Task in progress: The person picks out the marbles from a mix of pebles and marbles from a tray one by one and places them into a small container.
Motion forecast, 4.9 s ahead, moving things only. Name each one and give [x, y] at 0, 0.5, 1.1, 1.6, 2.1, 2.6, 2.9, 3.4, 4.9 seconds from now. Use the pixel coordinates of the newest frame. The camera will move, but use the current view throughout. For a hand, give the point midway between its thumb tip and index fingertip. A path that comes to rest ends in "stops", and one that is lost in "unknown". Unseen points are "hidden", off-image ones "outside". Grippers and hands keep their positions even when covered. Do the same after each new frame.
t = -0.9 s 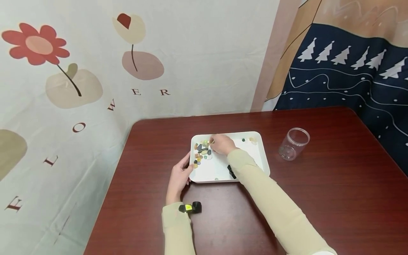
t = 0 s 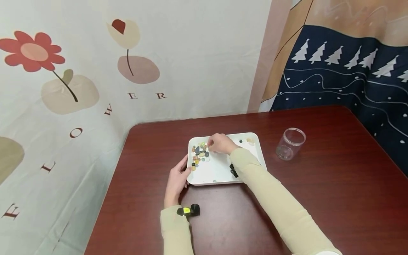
green glass marble: hidden [214, 141] [224, 140] [229, 145] [236, 147] [245, 144] [247, 143] [269, 134] [297, 132]
right hand: [204, 149] [207, 143] [217, 142] [222, 147] [229, 149] [238, 145] [241, 144] [263, 133] [292, 131]

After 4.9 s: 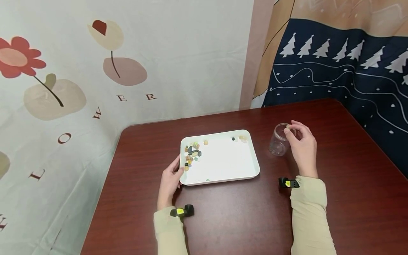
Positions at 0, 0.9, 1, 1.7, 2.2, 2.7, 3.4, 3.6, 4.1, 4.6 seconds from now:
right hand: [282, 127] [281, 129] [281, 129] [281, 129] [281, 128] [281, 127] [245, 131] [228, 137] [211, 163] [218, 174]

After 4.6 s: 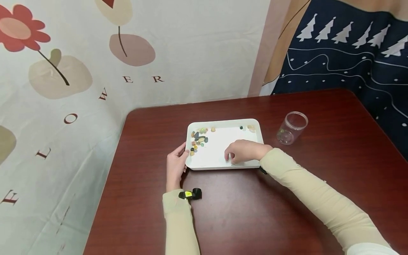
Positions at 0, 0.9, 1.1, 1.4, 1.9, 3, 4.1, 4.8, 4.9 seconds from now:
pale green glass marble: hidden hidden hidden [242, 151] [248, 141] [269, 127] [304, 111] [312, 112] [311, 111]
right hand: [226, 162] [232, 163] [230, 158] [231, 152] [235, 144] [255, 129] [290, 112] [298, 111] [298, 111]

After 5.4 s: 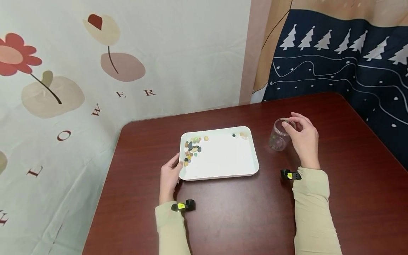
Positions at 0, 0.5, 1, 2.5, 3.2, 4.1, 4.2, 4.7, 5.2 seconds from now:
right hand: [281, 120] [279, 121] [279, 122] [282, 119] [290, 113] [259, 120] [254, 122] [235, 128] [216, 134]

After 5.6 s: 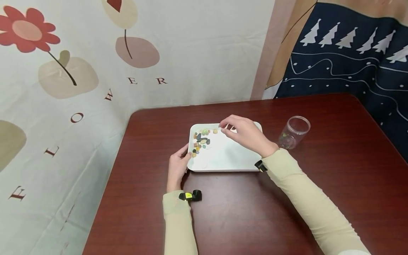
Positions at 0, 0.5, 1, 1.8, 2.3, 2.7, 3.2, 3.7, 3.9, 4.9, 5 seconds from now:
yellow-green glass marble: hidden hidden hidden hidden hidden hidden [213, 132] [220, 127] [224, 128] [247, 131] [250, 131]
right hand: [216, 130] [208, 130] [202, 130] [201, 133] [203, 136] [203, 136] [206, 133] [214, 129] [217, 129] [242, 132] [244, 130]

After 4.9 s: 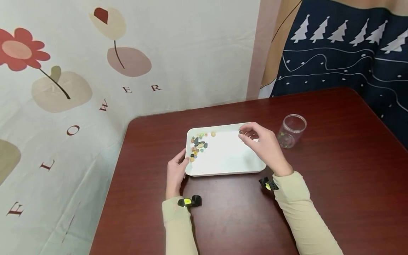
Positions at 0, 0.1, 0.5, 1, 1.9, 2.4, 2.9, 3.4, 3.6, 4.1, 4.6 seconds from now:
yellow-green glass marble: [240, 133] [243, 133] [253, 130] [271, 121] [297, 114] [296, 116] hidden hidden hidden hidden hidden
right hand: [235, 134] [237, 132] [247, 129] [267, 120] [291, 114] [292, 115] [291, 117] stops

